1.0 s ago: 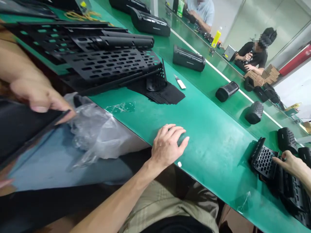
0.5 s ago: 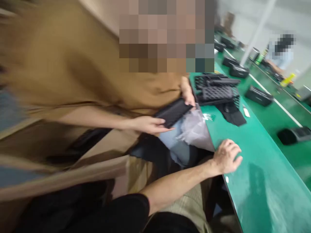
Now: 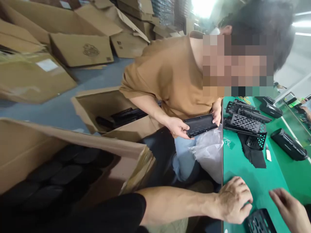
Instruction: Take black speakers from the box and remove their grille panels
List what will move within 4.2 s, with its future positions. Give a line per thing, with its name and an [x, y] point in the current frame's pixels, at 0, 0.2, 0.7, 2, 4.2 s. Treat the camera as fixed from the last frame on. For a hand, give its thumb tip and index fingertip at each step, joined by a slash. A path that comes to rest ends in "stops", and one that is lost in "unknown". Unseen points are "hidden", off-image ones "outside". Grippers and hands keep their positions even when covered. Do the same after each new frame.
black perforated grille panel: [260, 223] [260, 223] [260, 223] outside outside
black fabric sheet: hidden [252, 153] [275, 175] outside outside
left hand: [250, 210]/[248, 204] [250, 212]/[248, 205] [252, 205]/[253, 198] [267, 214]/[263, 206] outside/[249, 231]

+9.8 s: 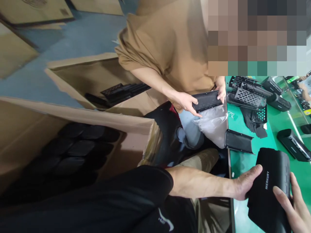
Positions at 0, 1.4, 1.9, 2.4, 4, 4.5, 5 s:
black perforated grille panel: [265, 188] [302, 213] hidden hidden hidden hidden hidden
black speaker: [273, 189] [300, 217] outside [295, 227] [303, 208] hidden hidden
black fabric-lined grille panel: [239, 141] [239, 141] [239, 141] [239, 141] [239, 141] [239, 141] [239, 151]
left hand: [260, 166]/[272, 181] [290, 194]/[301, 171] [288, 196]/[286, 183] [273, 193]/[279, 166] outside/[280, 188] [221, 148]/[215, 155] [227, 152]/[223, 153]

